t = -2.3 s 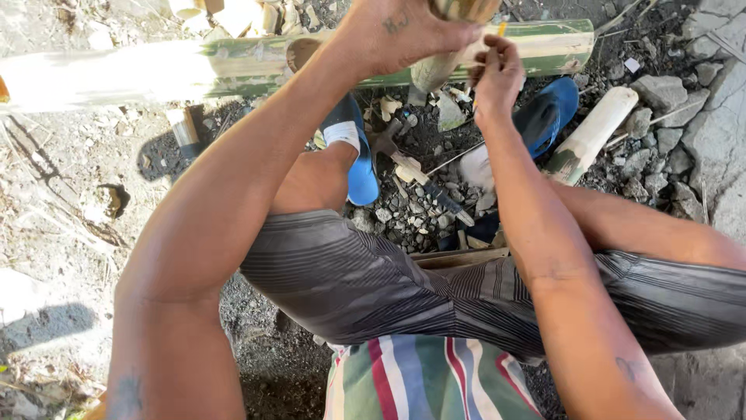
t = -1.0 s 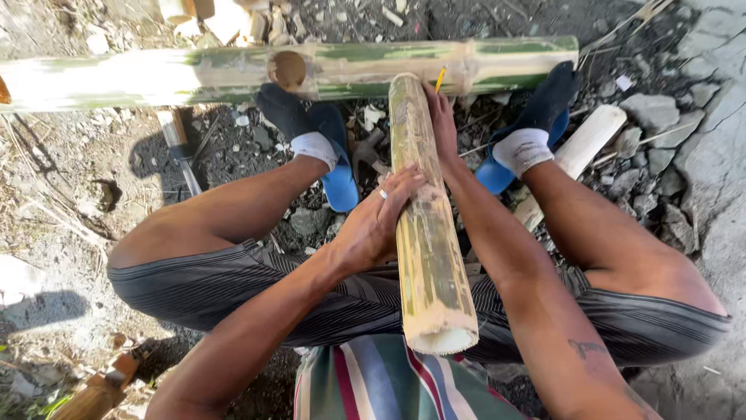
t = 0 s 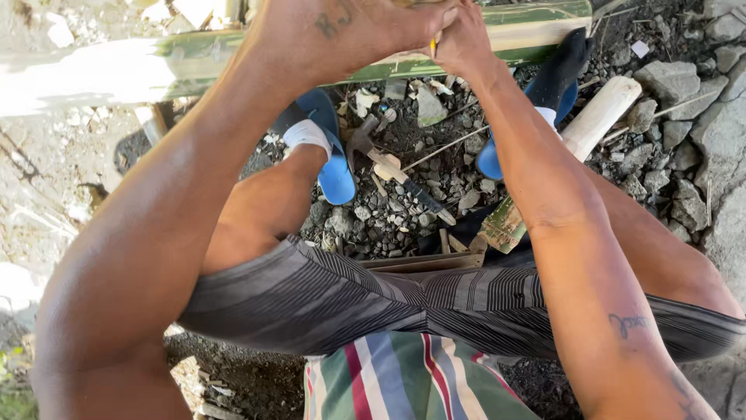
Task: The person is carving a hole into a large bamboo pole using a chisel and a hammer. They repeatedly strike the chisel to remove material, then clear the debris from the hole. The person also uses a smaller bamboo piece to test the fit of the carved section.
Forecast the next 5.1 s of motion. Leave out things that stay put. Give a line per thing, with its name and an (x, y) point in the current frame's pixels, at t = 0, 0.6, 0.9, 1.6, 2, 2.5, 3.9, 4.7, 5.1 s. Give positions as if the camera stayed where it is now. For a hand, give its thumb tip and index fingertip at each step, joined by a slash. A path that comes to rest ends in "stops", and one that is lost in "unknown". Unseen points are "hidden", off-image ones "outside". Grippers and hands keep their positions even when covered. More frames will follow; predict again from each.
short bamboo tube: (438, 140) (444, 1) outside outside outside outside outside outside (481, 12)
yellow pencil: (434, 47) (420, 63) (412, 72) hidden hidden hidden (409, 120) (394, 125) hidden
left hand: (442, 29)/(438, 11) (444, 46)/outside unknown
right hand: (413, 50)/(423, 19) (402, 66)/(412, 28) (410, 60)/(411, 37) (409, 49)/(411, 25) (402, 60)/(403, 39) (476, 21)/outside (398, 119)/(397, 103) (380, 113)/(383, 95) (395, 111)/(391, 92)

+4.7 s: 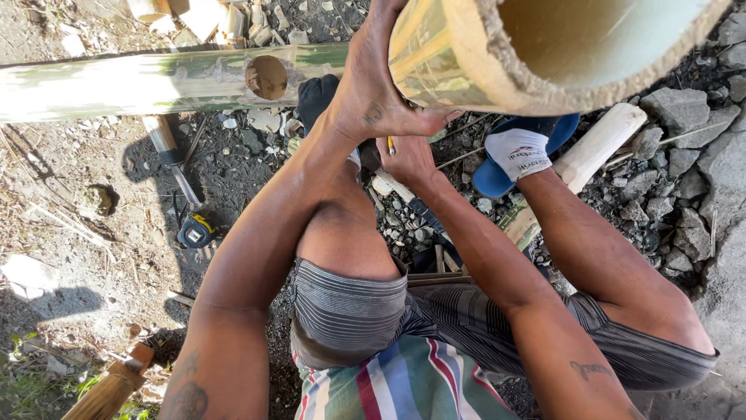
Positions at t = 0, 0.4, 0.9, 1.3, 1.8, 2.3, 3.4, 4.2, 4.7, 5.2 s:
short bamboo tube: (466, 54) (456, 66) (469, 55) (482, 33) outside outside hidden outside stops
yellow pencil: (390, 146) hidden hidden hidden outside (369, 4) (449, 91) (458, 155) stops
wooden-handled chisel: (169, 157) (169, 157) (169, 157) (169, 157) (169, 157) (169, 157) (169, 157) (169, 157) (169, 157) (185, 156)
claw hammer: (402, 194) (402, 194) (402, 194) (402, 194) (402, 194) (402, 194) (402, 194) (402, 194) (410, 171) (419, 144)
left hand: (448, 109)/(425, 1) (441, 118)/outside (449, 112)/outside (451, 100)/outside (460, 69)/outside (458, 43)/outside unknown
right hand: (378, 134)/(382, 118) (393, 133)/(389, 115) (416, 89)/(423, 59) (421, 68)/(427, 49) (369, 19)/(381, 22) (368, 4)/(374, 5) (448, 65)/(447, 79) (424, 175)/(434, 169) (392, 209)/(403, 204) (438, 160)/(454, 164)

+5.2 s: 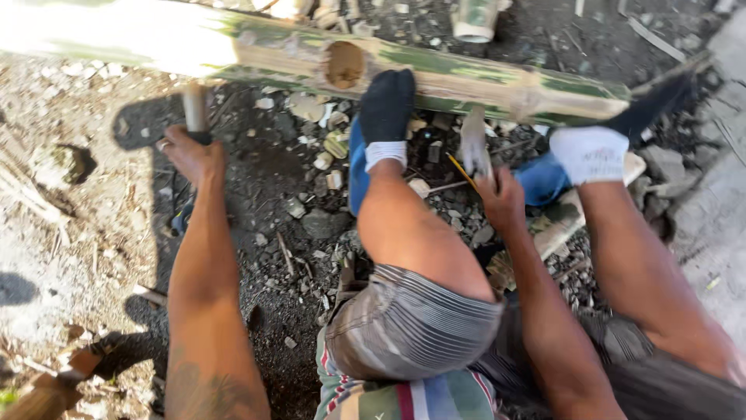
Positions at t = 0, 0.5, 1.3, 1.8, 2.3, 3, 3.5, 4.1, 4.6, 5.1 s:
wooden-handled chisel: (198, 128) (352, 33) (443, 31) (445, 48) (432, 48) (424, 62) (422, 58) (405, 48) (401, 52) (406, 42)
claw hammer: (480, 157) (555, 131) (553, 126) outside outside hidden hidden hidden (445, 22) (480, 64)
left hand: (212, 144)/(181, 130) (355, 42)/(331, 6) (446, 38)/(449, 25) (462, 60)/(459, 39) (449, 60)/(446, 41) (436, 45)/(432, 34) (441, 51)/(438, 42) (440, 44)/(434, 28) (428, 54)/(424, 34) (425, 47)/(412, 25)
right hand: (479, 175)/(490, 180) (541, 134)/(529, 133) (536, 137)/(524, 141) (657, 45)/(669, 30) (532, 11)/outside unknown

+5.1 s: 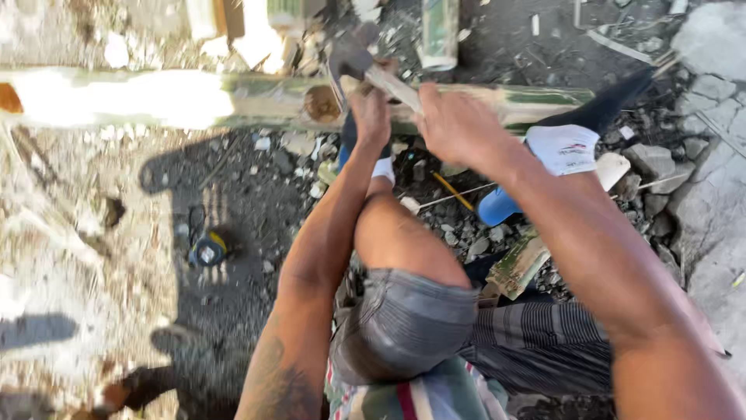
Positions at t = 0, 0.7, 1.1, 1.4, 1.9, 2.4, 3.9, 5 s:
wooden-handled chisel: (359, 82) (403, 60) (456, 99) (481, 93) (536, 79) (534, 84) (527, 90) hidden
claw hammer: (399, 90) (501, 168) (500, 174) (521, 172) (633, 143) (681, 229) (559, 144) (519, 165)
left hand: (378, 83)/(365, 67) (394, 26)/(396, 35) (505, 61)/(495, 67) unknown
right hand: (418, 119)/(431, 104) (491, 180)/(497, 185) (491, 183)/(493, 185) (508, 182)/(510, 185) (596, 154)/(606, 146) (542, 119)/(567, 102) (543, 165)/(544, 157) (504, 184)/(507, 182)

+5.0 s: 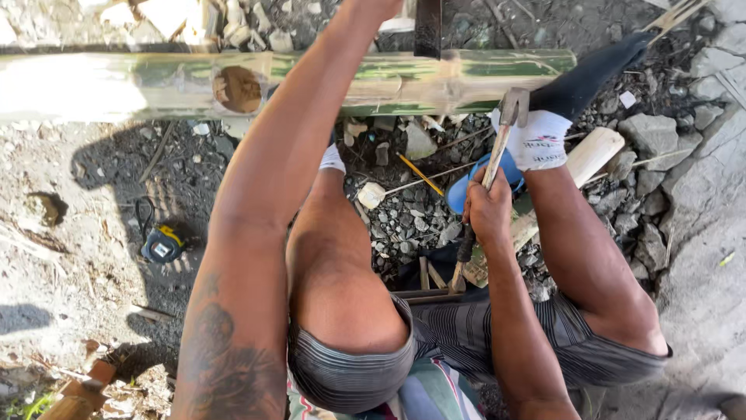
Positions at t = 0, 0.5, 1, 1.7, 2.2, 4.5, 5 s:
wooden-handled chisel: hidden (348, 43) (328, 52) (295, 67) (290, 58) hidden hidden
claw hammer: (493, 167) (478, 176) (484, 176) (286, 100) (269, 97) (493, 183) (608, 185)
right hand: (473, 188)/(477, 186) (461, 192)/(463, 188) (467, 191)/(468, 189) (330, 130)/(329, 83) (307, 128)/(303, 86) (473, 194)/(478, 194) (580, 185)/(584, 181)

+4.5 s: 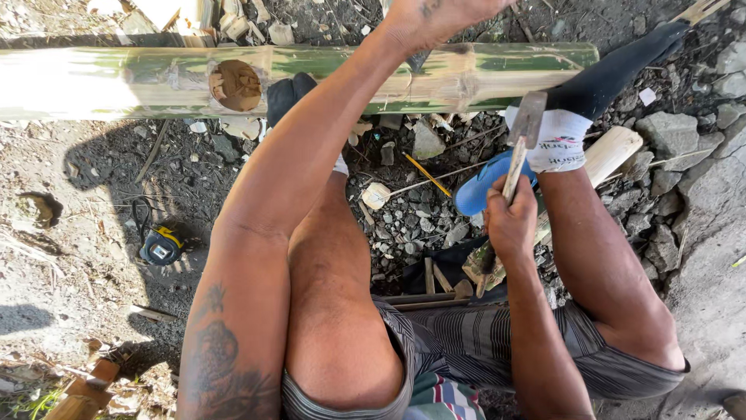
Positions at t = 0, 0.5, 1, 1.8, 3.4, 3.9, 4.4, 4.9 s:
wooden-handled chisel: hidden hidden (516, 44) (518, 41) (368, 32) (299, 84) (315, 79) (296, 96)
claw hammer: (513, 177) (644, 186) (653, 170) (665, 170) (499, 194) (494, 199) (492, 173) (235, 175)
right hand: (491, 189)/(497, 188) (613, 186)/(617, 181) (628, 172)/(635, 168) (602, 134)/(614, 124) (478, 206)/(482, 205) (472, 211)/(476, 212) (473, 179)/(465, 167) (276, 206)/(271, 184)

